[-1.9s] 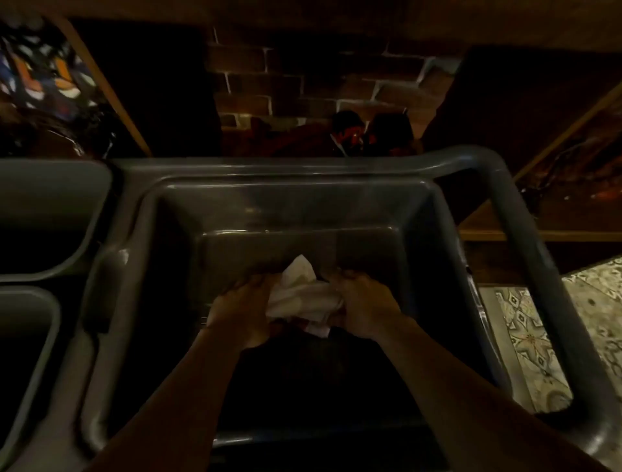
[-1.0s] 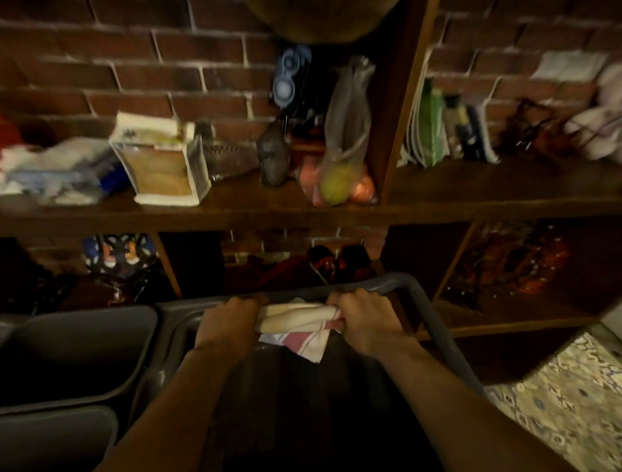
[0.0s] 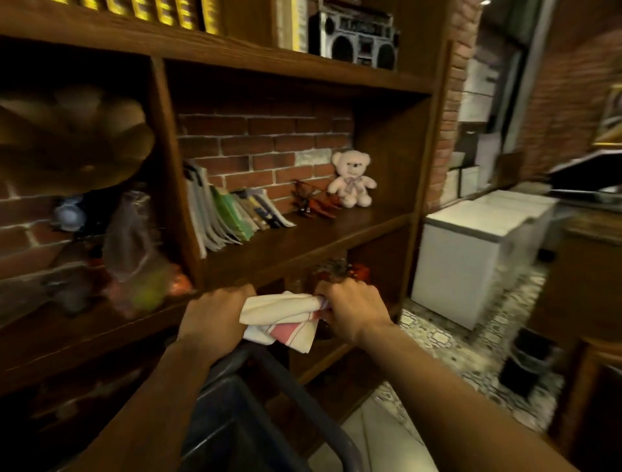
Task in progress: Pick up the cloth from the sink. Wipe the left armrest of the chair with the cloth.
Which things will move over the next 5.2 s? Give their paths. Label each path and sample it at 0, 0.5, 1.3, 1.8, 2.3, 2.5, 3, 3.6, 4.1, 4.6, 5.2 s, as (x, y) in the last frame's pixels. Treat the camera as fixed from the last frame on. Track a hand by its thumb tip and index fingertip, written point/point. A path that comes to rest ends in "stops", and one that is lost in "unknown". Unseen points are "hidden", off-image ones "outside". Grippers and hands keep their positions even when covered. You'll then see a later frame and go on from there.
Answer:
white cloth with pink stripe: (284, 317) (479, 312) outside outside outside outside outside outside outside outside outside
left hand: (269, 329)/(255, 304) (453, 310)/(455, 295) (591, 420)/(610, 412) outside/(575, 471) outside outside outside outside outside outside outside
right hand: (320, 307)/(314, 293) (522, 313)/(515, 300) outside outside outside outside outside outside outside outside outside

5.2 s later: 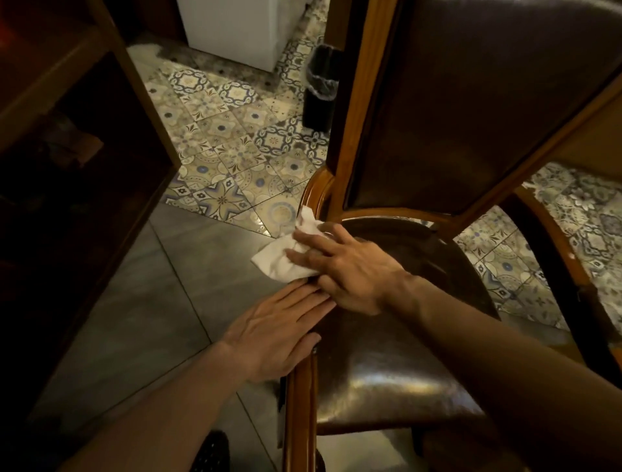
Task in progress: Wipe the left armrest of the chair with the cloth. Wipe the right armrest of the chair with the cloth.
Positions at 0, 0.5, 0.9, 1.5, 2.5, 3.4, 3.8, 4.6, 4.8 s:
white cloth with pink stripe: (290, 253) (294, 247) (301, 194) (301, 213) (296, 266) (465, 294) outside outside outside
left hand: (321, 331)/(332, 292) (320, 329)/(336, 290) (320, 328)/(336, 289) (324, 330)/(338, 287) (342, 366)/(333, 305) (405, 284)/(441, 260) outside outside outside
right hand: (317, 274)/(289, 244) (338, 276)/(292, 236) (332, 221)/(297, 181) (332, 247)/(295, 203) (333, 296)/(292, 259) (477, 318)/(486, 256) outside outside outside

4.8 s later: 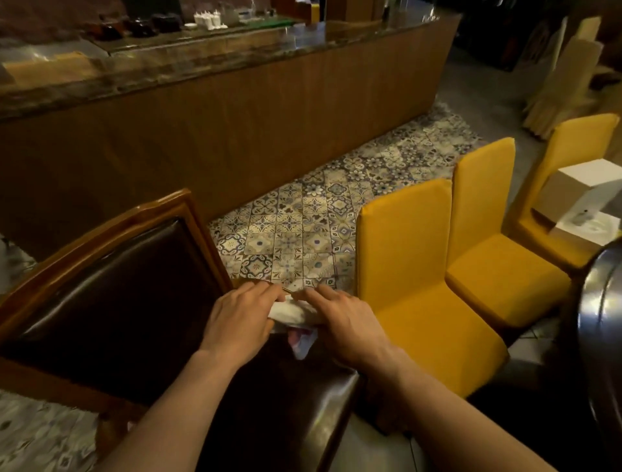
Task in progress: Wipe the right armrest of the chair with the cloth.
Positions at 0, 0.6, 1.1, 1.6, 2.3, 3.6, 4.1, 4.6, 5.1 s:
white cloth with pink stripe: (295, 318) (293, 310) (318, 316) (344, 308) (348, 312) (378, 325) (392, 328) (345, 294) (334, 308)
left hand: (272, 322)/(283, 302) (281, 311)/(288, 296) (301, 322)/(308, 300) (331, 314)/(328, 289) (327, 330)/(329, 291) (333, 315)/(329, 292) (333, 316)/(329, 293) (332, 315)/(328, 289) (321, 327)/(342, 299)
right hand: (311, 329)/(299, 296) (294, 318)/(295, 296) (323, 332)/(331, 319) (338, 327)/(341, 311) (336, 336)/(341, 312) (366, 355)/(372, 325) (389, 353)/(398, 334) (342, 318)/(348, 298) (326, 315)/(336, 307)

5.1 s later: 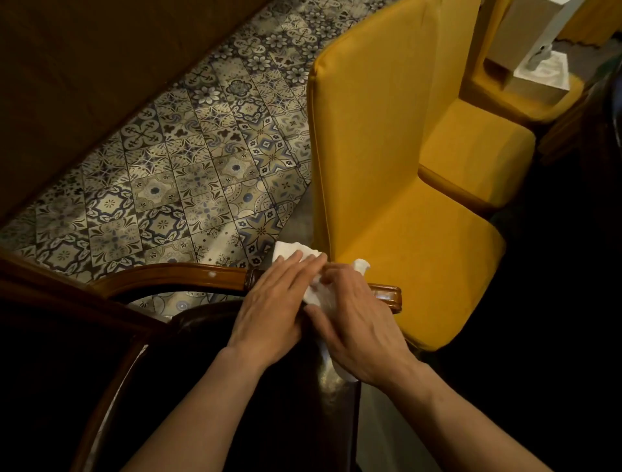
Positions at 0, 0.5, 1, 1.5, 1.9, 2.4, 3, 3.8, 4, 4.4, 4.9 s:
white cloth with pink stripe: (313, 277) (314, 295) (232, 288) (240, 288) (184, 280) (157, 284) (228, 278) (280, 298) (299, 302) (320, 272) hidden
left hand: (298, 312)/(321, 255) (280, 297)/(314, 265) (200, 292)/(237, 258) (254, 316)/(244, 261) (181, 309)/(187, 261) (162, 311)/(158, 259) (238, 309)/(236, 255) (260, 328)/(271, 276) (283, 325)/(305, 275) (317, 299)/(320, 221) unknown
right hand: (308, 303)/(320, 279) (346, 298)/(366, 260) (321, 311)/(356, 266) (314, 318)/(356, 266) (314, 320)/(357, 265) (309, 320)/(357, 265) (308, 324)/(357, 266) (306, 341)/(330, 255) (293, 340)/(299, 244) (348, 276)/(337, 220) unknown

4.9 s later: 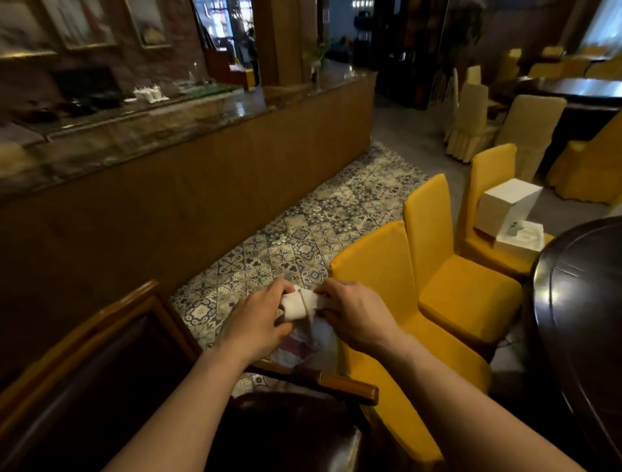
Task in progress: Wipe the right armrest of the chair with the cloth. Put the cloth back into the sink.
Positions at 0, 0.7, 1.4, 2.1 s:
white cloth with pink stripe: (302, 313) outside hidden hidden
left hand: (292, 324)/(293, 293) outside unknown
right hand: (321, 308)/(317, 291) outside unknown

